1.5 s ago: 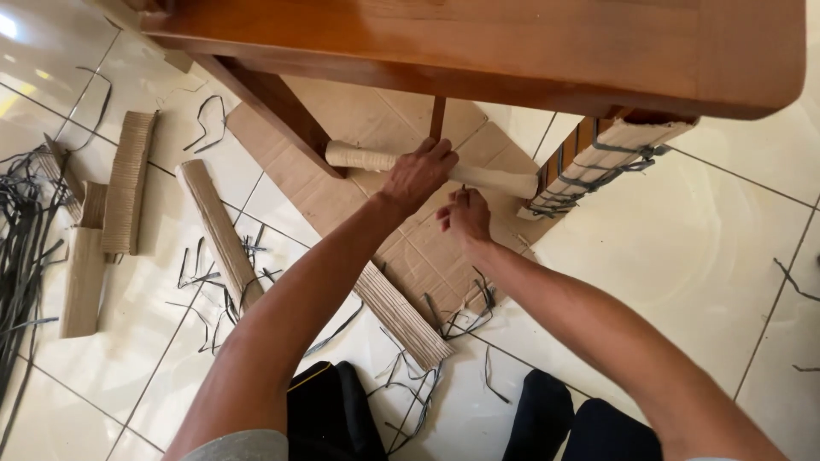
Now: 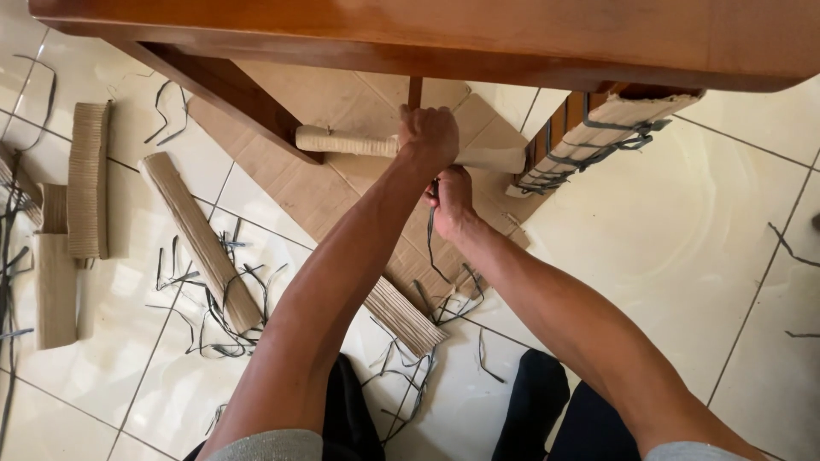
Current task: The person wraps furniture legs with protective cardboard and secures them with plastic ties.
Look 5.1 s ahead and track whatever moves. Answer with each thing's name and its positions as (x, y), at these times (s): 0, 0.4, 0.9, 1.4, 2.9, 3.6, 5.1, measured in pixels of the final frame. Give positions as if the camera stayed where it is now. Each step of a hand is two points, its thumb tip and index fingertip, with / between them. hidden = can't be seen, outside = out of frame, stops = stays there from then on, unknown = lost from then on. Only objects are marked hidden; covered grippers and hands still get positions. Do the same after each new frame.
dark grey plastic tie: (432, 218) (436, 220) (444, 116) (447, 117) (441, 147) (446, 145) (430, 145)
left hand: (447, 130)/(443, 130) (446, 136)/(454, 134) (435, 124)/(433, 121) (446, 150)/(444, 135) (434, 168)/(432, 172) (429, 189)/(434, 189) (421, 150)/(421, 150)
right hand: (433, 166)/(435, 173) (436, 166)/(435, 173) (452, 134)/(448, 145) (462, 55)/(453, 72) (448, 179)/(451, 183) (448, 114)/(455, 113) (432, 145)/(434, 143)

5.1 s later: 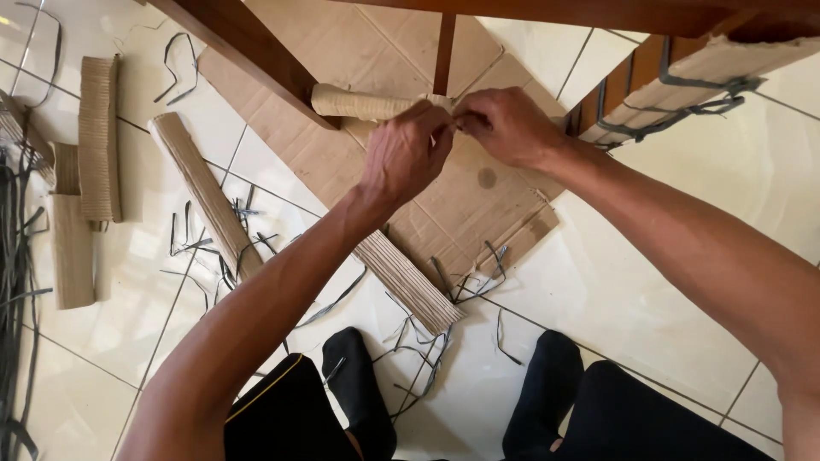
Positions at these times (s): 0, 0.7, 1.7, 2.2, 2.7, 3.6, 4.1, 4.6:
left hand: (449, 128)/(448, 128) (461, 127)/(461, 117) (449, 140)/(446, 155) (448, 138)/(437, 145) (454, 101)/(445, 100) (463, 127)/(459, 98) (465, 112)/(453, 87) (456, 105)/(467, 96)
right hand: (459, 122)/(460, 119) (477, 123)/(471, 113) (480, 76)/(489, 85) (469, 96)/(476, 104) (467, 120)/(464, 115) (469, 108)/(474, 117) (470, 120)/(477, 115) (473, 118)/(481, 107)

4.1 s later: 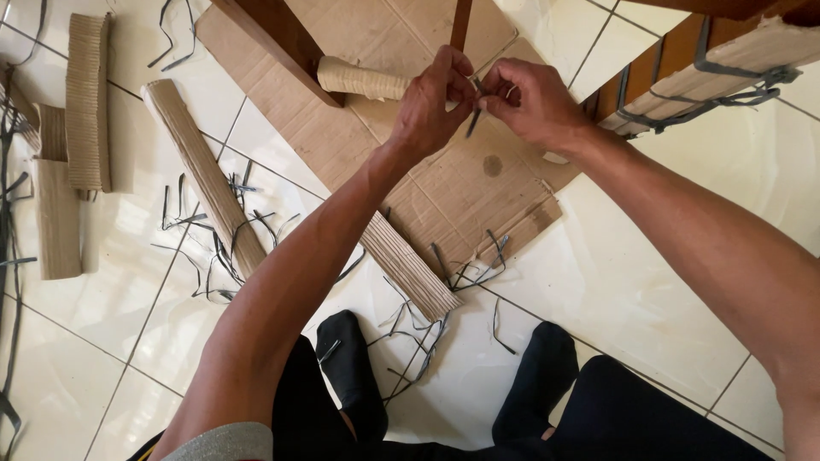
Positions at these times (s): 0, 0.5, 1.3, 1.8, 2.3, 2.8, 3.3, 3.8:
dark grey plastic tie: (350, 268) (350, 268) (350, 268) (350, 268) (350, 268) (350, 268) (346, 273) (406, 164)
left hand: (474, 96)/(464, 69) (466, 88)/(478, 80) (465, 96)/(462, 86) (459, 90)/(457, 82) (449, 87)/(456, 65) (338, 283)/(332, 268) (353, 308)/(345, 290) (420, 200)/(433, 176)
right hand: (480, 105)/(487, 100) (482, 103)/(492, 92) (490, 114)/(498, 98) (493, 122)/(497, 108) (497, 123)/(499, 103) (493, 148)/(487, 126) (481, 190)/(467, 176) (433, 182)/(415, 190)

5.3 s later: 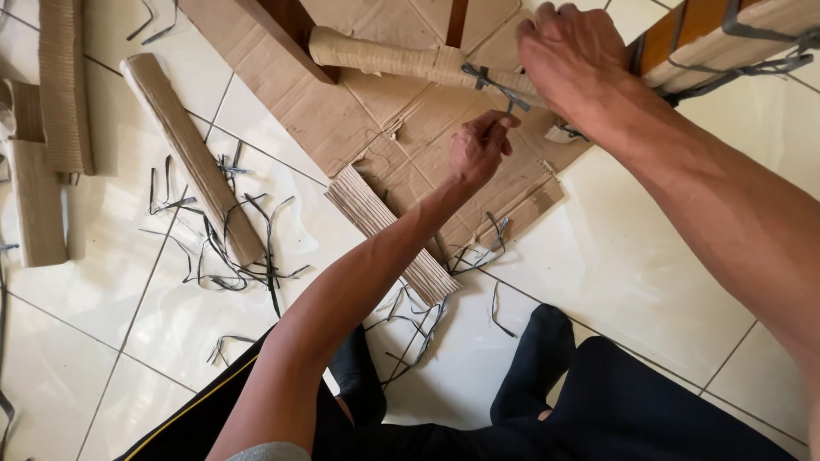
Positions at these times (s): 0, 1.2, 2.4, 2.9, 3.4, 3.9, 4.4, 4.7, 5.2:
dark grey plastic tie: (509, 108) (501, 99) (514, 73) (498, 68) (504, 72) (522, 43) (509, 61) (500, 93) (512, 80)
left hand: (506, 120)/(515, 124) (504, 59)/(495, 66) (520, 53)/(499, 52) (502, 63)/(488, 62) (506, 45)/(489, 48) (499, 78)/(494, 35) (498, 78)/(494, 50) (494, 80)/(491, 52) (491, 69)/(490, 71)
right hand: (556, 68)/(545, 41) (494, 123)/(493, 128) (492, 159)/(500, 158) (505, 77)/(506, 77) (504, 67)/(497, 70) (504, 56)/(500, 78) (504, 71)/(509, 77) (517, 82)/(514, 78) (523, 78)/(520, 67)

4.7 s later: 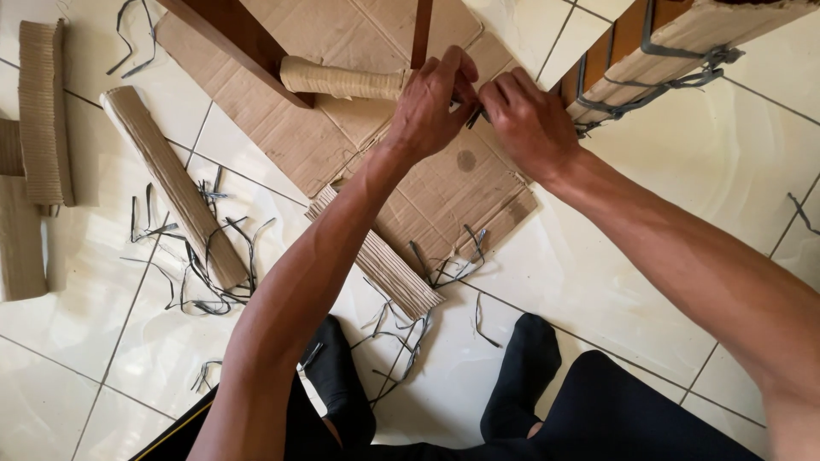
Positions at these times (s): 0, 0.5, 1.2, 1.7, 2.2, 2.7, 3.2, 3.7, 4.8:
dark grey plastic tie: (475, 113) (485, 101) (483, 100) (487, 100) (482, 96) (481, 91) (482, 94) (480, 95) (485, 100)
left hand: (473, 98)/(469, 74) (470, 89)/(469, 91) (468, 125)/(466, 126) (463, 130)/(464, 129) (473, 99)/(467, 98) (468, 75)/(462, 71) (456, 88)/(463, 59) (473, 85)/(468, 62) (476, 80)/(481, 75)
right hand: (495, 100)/(491, 97) (500, 96)/(496, 87) (488, 65)/(497, 64) (493, 83)/(499, 90) (487, 82)/(487, 83) (487, 81)/(485, 85) (492, 77)/(490, 87) (488, 76)/(488, 83) (498, 89)/(497, 79)

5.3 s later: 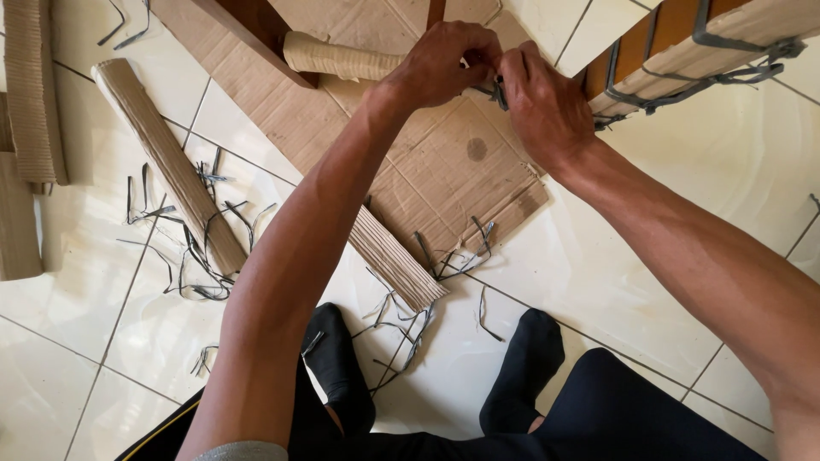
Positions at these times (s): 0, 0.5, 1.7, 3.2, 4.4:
left hand: (489, 68)/(493, 61) (491, 77)/(486, 66) (492, 76)/(485, 67) (390, 123)/(404, 99) (238, 230)/(238, 217)
right hand: (512, 72)/(509, 72) (510, 74)/(511, 74) (507, 93)/(512, 86) (515, 133)/(520, 91) (488, 216)/(482, 205)

